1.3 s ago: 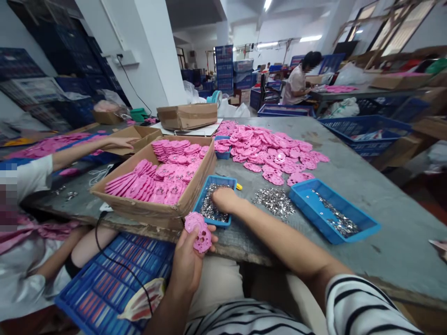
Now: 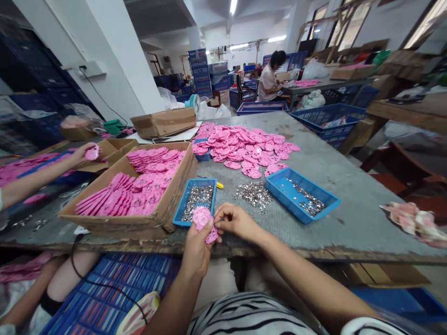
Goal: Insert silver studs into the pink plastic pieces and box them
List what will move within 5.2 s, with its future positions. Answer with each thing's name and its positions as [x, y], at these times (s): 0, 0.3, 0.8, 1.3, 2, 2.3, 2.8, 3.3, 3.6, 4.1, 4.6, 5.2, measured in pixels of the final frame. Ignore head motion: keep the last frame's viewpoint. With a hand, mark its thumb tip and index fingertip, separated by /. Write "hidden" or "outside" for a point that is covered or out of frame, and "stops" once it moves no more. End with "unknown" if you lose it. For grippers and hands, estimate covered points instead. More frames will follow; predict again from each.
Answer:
pink plastic piece: [205, 224] [203, 224] [202, 218] [203, 219] [211, 213] [211, 218] [209, 220] [209, 219] [209, 217] [212, 218] [208, 218] [193, 223]
left hand: [218, 219]/[210, 216] [218, 218]/[208, 217] [219, 213]/[210, 214] [218, 214]/[208, 208] [212, 210]/[213, 202] [218, 224]/[210, 206] [222, 229]/[209, 211] [221, 229]/[209, 210] [219, 226]/[209, 206] [219, 226]/[215, 205] [212, 222]/[206, 201] [204, 227]/[193, 210]
right hand: [214, 225]/[215, 226] [214, 223]/[214, 223] [216, 217]/[220, 218] [218, 216]/[222, 219] [224, 212]/[228, 217] [224, 214]/[227, 219] [218, 219]/[223, 224] [220, 217]/[224, 221] [222, 215]/[225, 218] [222, 218]/[225, 222] [218, 209]/[224, 207] [200, 204]/[198, 204]

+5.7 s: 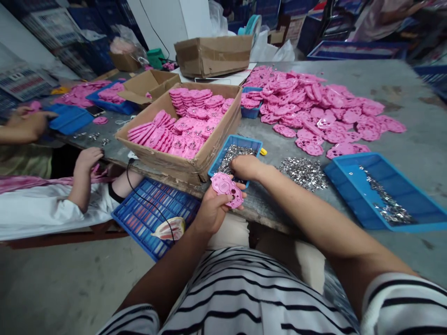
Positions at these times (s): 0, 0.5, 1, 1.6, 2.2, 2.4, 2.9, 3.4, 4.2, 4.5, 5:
pink plastic piece: [227, 189] [222, 187] [228, 184] [240, 186] [246, 191] [246, 191] [246, 190] [248, 190] [250, 194] [252, 196] [254, 198]
left hand: [235, 195]/[232, 175] [230, 191]/[226, 171] [241, 186]/[232, 174] [259, 193]/[245, 178] [239, 180]/[249, 170] [240, 179]/[247, 169] [240, 179]/[249, 168] [244, 180]/[251, 175] [249, 184]/[256, 181] [250, 185]/[257, 183] [253, 187]/[259, 184]
right hand: [235, 170]/[233, 171] [236, 163]/[231, 164] [251, 177]/[254, 178] [253, 189]/[258, 193] [254, 195]/[257, 200] [253, 196]/[256, 201] [251, 195]/[255, 200] [249, 194]/[255, 192] [300, 169]/[300, 171] [303, 165]/[310, 171] [301, 168]/[307, 173]

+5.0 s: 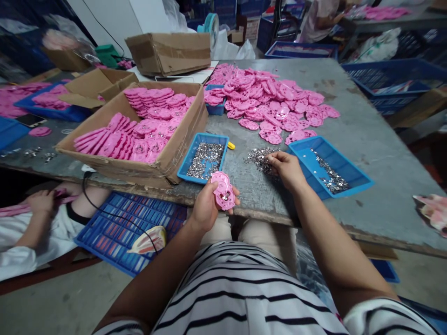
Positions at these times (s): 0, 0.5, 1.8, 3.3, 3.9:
pink plastic piece: [223, 191] [223, 179] [219, 184] [226, 182] [227, 186]
left hand: [220, 180]/[227, 177] [240, 181]/[225, 170] [231, 199]/[219, 176] [236, 195]/[228, 170] [239, 194]/[227, 175]
right hand: [262, 156]/[269, 160] [245, 173]/[249, 175] [229, 184]/[235, 189] [239, 174]/[246, 175] [249, 170]/[254, 171]

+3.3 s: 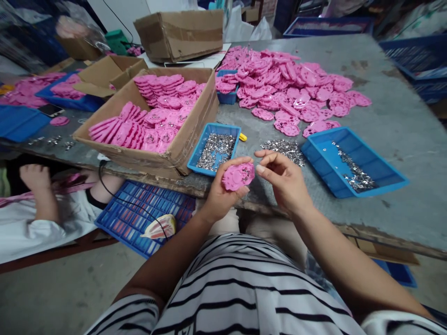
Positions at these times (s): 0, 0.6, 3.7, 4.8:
pink plastic piece: [238, 176] [239, 180] [249, 191] [251, 181]
left hand: [250, 190]/[242, 163] [252, 189]/[239, 168] [248, 182]/[256, 181] [250, 185]/[255, 167]
right hand: [253, 168]/[260, 169] [264, 164]/[268, 165] [276, 155]/[274, 158] [332, 159]/[331, 161]

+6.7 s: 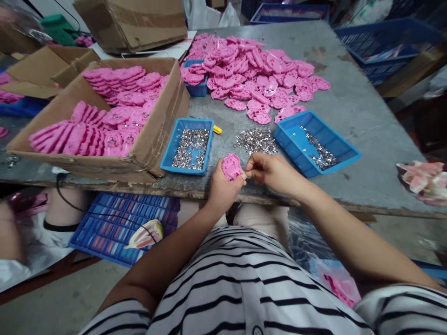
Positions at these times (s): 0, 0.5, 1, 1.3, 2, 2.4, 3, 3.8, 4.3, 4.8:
pink plastic piece: [232, 167] [225, 163] [218, 165] [215, 165] [215, 162] [226, 172] [228, 173] [229, 174] [226, 168] [220, 157]
left hand: [245, 175]/[234, 163] [241, 170]/[231, 162] [236, 169]/[225, 162] [233, 168]/[222, 163] [230, 168]/[218, 160] [230, 165]/[231, 163] [229, 160]/[235, 162] [231, 164]/[236, 162] [237, 176]/[233, 162] [230, 169]/[225, 156]
right hand: [248, 173]/[249, 173] [244, 173]/[244, 177] [235, 166]/[239, 172] [232, 168]/[235, 173] [228, 166]/[235, 172] [232, 168]/[237, 175] [231, 171]/[239, 178] [231, 172]/[237, 177] [231, 170]/[231, 175] [226, 161]/[226, 162]

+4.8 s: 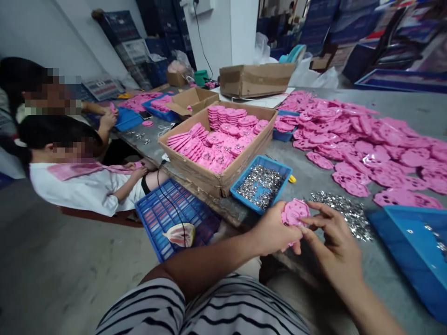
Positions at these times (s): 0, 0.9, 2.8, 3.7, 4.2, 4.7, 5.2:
pink plastic piece: [295, 214] [186, 141] hidden hidden hidden hidden hidden
pink plastic piece: [351, 185] [351, 185] [334, 176] [264, 238] [267, 246] [269, 241] [275, 241]
left hand: [305, 234]/[300, 215] [184, 147]/[183, 136] unknown
right hand: [304, 223]/[301, 223] [300, 207]/[300, 215] [338, 183]/[341, 178] [285, 195]/[279, 191] [252, 190]/[249, 190] [253, 191]/[248, 192] [253, 187]/[247, 186]

